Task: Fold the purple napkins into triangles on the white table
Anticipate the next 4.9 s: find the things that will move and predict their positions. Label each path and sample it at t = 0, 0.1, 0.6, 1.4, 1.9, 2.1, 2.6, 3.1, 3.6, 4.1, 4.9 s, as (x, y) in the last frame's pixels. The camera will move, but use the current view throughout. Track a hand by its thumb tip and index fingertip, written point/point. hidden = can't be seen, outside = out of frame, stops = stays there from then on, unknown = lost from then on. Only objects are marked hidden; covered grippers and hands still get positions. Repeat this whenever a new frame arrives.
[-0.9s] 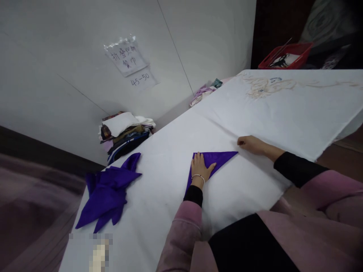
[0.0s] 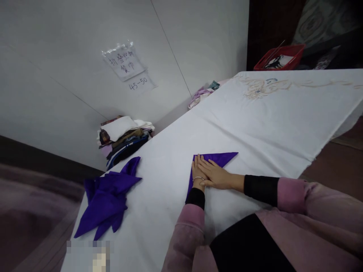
right hand: (200, 186)/(195, 164) (206, 184)/(199, 163) (223, 168)/(213, 153) (206, 181)/(197, 163) (211, 169)/(204, 155) (204, 175)/(196, 160) (205, 175)/(198, 161) (205, 175)/(198, 161) (207, 175)/(199, 160) stops

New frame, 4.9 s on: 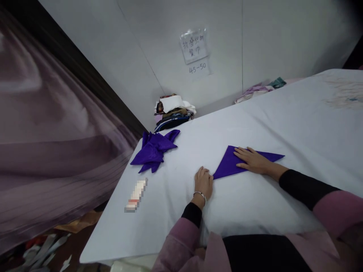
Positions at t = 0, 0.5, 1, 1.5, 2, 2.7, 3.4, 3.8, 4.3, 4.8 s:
purple napkin: (238, 160) (237, 161) (239, 160) (239, 160) (239, 160) (239, 160) (239, 160) (241, 166) stops
left hand: (211, 177)/(213, 178) (211, 179)/(213, 181) (249, 169)/(239, 155) (251, 171)/(236, 155) (252, 170)/(235, 156) (248, 173)/(233, 157) (218, 185)/(213, 171) (228, 189)/(233, 187) (253, 181)/(241, 161) (251, 176)/(239, 158)
right hand: (237, 166)/(231, 153) (237, 167)/(230, 154) (238, 166)/(230, 154) (241, 163)/(234, 151) (258, 151)/(253, 139) (232, 162)/(225, 151) (233, 164)/(226, 152) (239, 173)/(228, 157) (240, 175)/(228, 161) (239, 166)/(228, 154)

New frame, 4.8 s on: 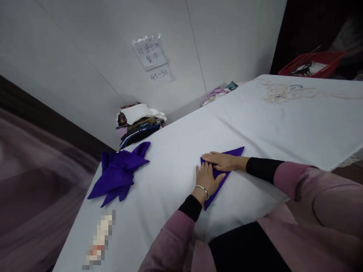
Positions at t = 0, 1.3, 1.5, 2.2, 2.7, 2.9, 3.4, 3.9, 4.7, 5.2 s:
purple napkin: (217, 168) (218, 169) (218, 169) (218, 169) (218, 169) (218, 169) (218, 169) (217, 169) (212, 174) (213, 176)
left hand: (224, 175)/(212, 160) (227, 176)/(212, 160) (228, 177)/(213, 160) (204, 167)/(209, 162) (242, 202)/(224, 177) (238, 204)/(219, 179) (217, 229)/(206, 207) (203, 179)/(210, 173) (199, 178)/(205, 173) (201, 178)/(205, 174)
right hand: (213, 168)/(202, 159) (233, 152)/(226, 141) (221, 177)/(210, 163) (220, 183)/(208, 168) (220, 181)/(210, 169) (220, 181)/(209, 170) (220, 182)/(209, 170) (221, 179)/(208, 170) (231, 186)/(217, 180) (227, 186)/(213, 177)

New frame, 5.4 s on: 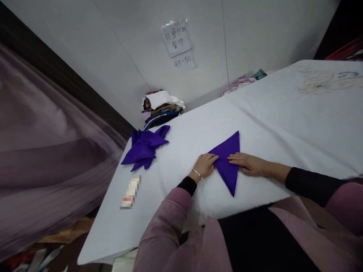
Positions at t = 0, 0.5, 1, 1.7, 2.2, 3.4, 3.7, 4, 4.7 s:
purple napkin: (227, 160) (227, 160) (227, 150) stops
left hand: (213, 165)/(219, 158) (224, 174)/(229, 167) (226, 158)/(228, 157) (214, 155)/(213, 150) (211, 153)/(210, 149) (209, 155)/(210, 151) (209, 154)/(209, 151) (208, 155)/(207, 151) (205, 159)/(205, 156)
right hand: (239, 169)/(227, 163) (240, 171)/(227, 164) (233, 162)/(227, 159) (229, 145)/(229, 145) (231, 142)/(231, 141) (232, 139)/(235, 140) stops

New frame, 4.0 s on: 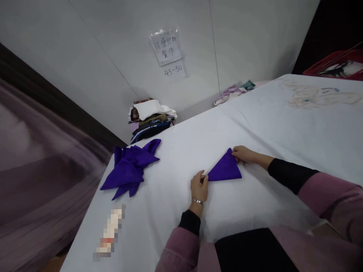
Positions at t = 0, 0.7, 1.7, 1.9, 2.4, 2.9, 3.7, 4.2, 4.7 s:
left hand: (206, 176)/(204, 171) (203, 182)/(203, 178) (242, 177)/(233, 162) stops
right hand: (231, 156)/(234, 157) (233, 155)/(234, 157) (231, 155)/(236, 159) (232, 153)/(234, 157) (221, 169)/(215, 157) (222, 163)/(217, 153) (231, 144)/(233, 148) (228, 150)/(230, 151) (228, 150)/(229, 149)

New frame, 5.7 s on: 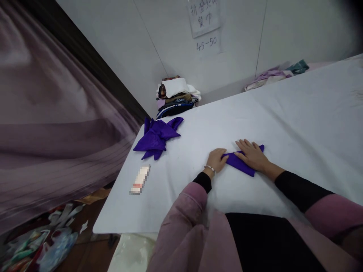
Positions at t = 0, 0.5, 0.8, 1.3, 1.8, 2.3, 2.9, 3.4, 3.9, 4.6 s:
purple napkin: (245, 159) (244, 160) (244, 160) (244, 160) (245, 159) (245, 159) (245, 159) (246, 160) (243, 167) (244, 170)
left hand: (230, 158)/(231, 151) (219, 157)/(220, 156) (218, 158)/(219, 161) (220, 156)/(219, 160) (249, 158)/(241, 144) (253, 163)/(240, 146) (249, 157)/(240, 147) (238, 153)/(237, 153) (236, 161)/(234, 158) (252, 158)/(250, 148)

